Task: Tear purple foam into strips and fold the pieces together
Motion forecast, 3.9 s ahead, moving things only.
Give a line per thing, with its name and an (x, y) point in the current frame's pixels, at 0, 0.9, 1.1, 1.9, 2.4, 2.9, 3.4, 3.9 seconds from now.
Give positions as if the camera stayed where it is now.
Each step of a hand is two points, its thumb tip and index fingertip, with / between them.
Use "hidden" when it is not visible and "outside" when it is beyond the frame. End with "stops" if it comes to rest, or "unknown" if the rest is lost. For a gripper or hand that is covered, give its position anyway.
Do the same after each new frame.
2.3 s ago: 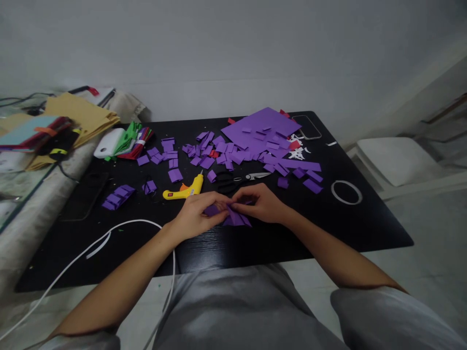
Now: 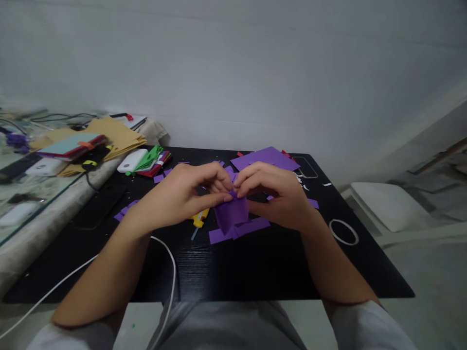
folded purple foam piece: (232, 212) (234, 212) (233, 212) (228, 219) (225, 228) (219, 222) (228, 216) (231, 199)
left hand: (231, 196)/(231, 194) (229, 200)/(229, 198) (227, 202)/(228, 198) (230, 205)/(223, 209) (222, 209)/(213, 215) (225, 208)/(223, 215) (216, 197)/(227, 197) (224, 198)/(220, 194)
right hand: (237, 199)/(237, 200) (237, 204)/(233, 204) (237, 204)/(233, 204) (233, 203)/(230, 206) (229, 211)/(228, 207) (230, 215)/(231, 215) (236, 207)/(233, 211) (237, 200)/(242, 198)

